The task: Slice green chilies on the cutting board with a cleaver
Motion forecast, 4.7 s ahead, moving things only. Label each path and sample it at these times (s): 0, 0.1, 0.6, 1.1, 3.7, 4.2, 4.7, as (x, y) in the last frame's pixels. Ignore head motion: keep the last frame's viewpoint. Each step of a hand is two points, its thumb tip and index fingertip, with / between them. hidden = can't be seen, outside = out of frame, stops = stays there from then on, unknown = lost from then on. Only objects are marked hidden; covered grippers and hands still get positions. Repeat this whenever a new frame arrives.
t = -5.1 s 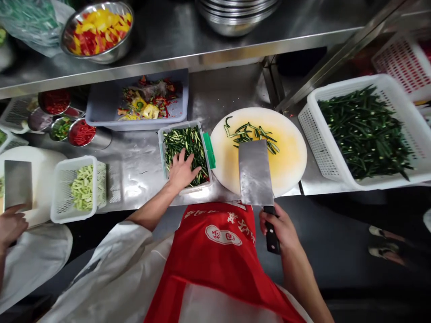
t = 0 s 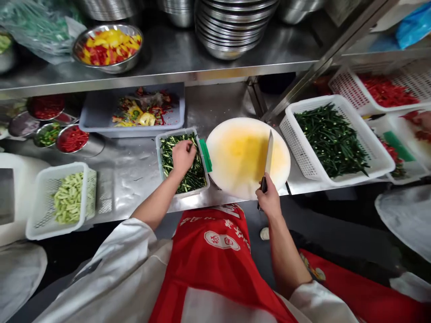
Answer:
steel cleaver with black handle: hidden (264, 160) (252, 154) (247, 153) stops
clear plastic container with green latches: (183, 163) (183, 163) (183, 163) (181, 162) (146, 215) stops
left hand: (196, 148)/(193, 144) (187, 148)/(182, 142) (180, 160)/(173, 149) (184, 151)/(180, 144) unknown

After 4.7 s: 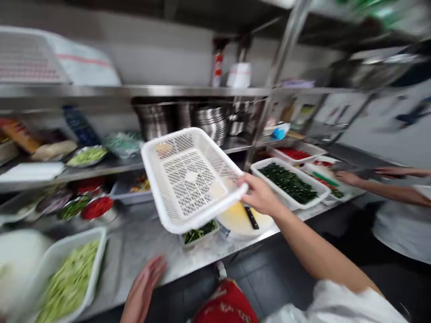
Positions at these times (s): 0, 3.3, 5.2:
clear plastic container with green latches: (200, 233) (247, 236) hidden
white perforated plastic basket: (191, 178) (231, 190) (231, 190)
gray-blue tub of vegetable scraps: (132, 187) (152, 183) (160, 178)
left hand: (150, 260)/(159, 253) (165, 198)/(163, 193) (191, 179)/(185, 180)
right hand: (236, 194)/(238, 189) (271, 296)/(276, 296) unknown

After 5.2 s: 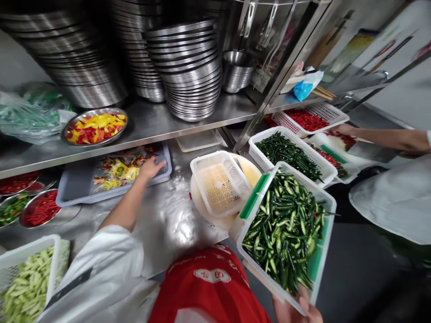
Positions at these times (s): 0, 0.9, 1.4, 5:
clear plastic container with green latches: hidden (290, 199) (278, 189) (157, 192)
white perforated plastic basket: (221, 183) (221, 183) (187, 165) hidden
gray-blue tub of vegetable scraps: (114, 172) (129, 225) (123, 227) (123, 227)
left hand: (166, 164)/(160, 164) (201, 193)/(197, 199) (162, 179)/(163, 177) unknown

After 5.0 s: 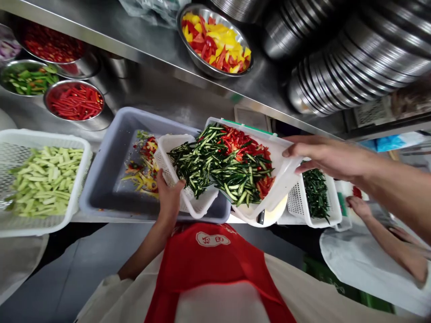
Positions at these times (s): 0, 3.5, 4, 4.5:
clear plastic container with green latches: (248, 167) (264, 194) (265, 179) (270, 179)
right hand: (280, 152)/(273, 152) (311, 219)/(295, 210) (291, 222)/(280, 207) (283, 211)/(284, 208)

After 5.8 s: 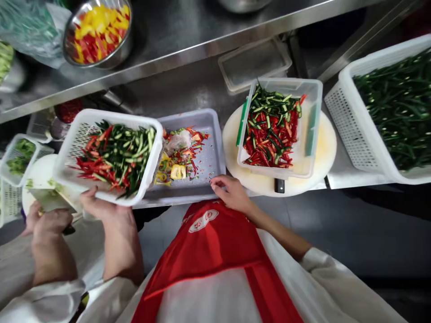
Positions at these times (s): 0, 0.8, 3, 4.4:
white perforated plastic basket: (110, 156) (98, 172) (172, 168) (172, 168)
left hand: (102, 192)/(99, 171) (97, 206)/(96, 181) (137, 180)/(143, 193) (133, 173)/(144, 180)
right hand: (216, 189)/(212, 189) (192, 193)/(189, 191) (202, 149)/(207, 164) (197, 141)/(199, 151)

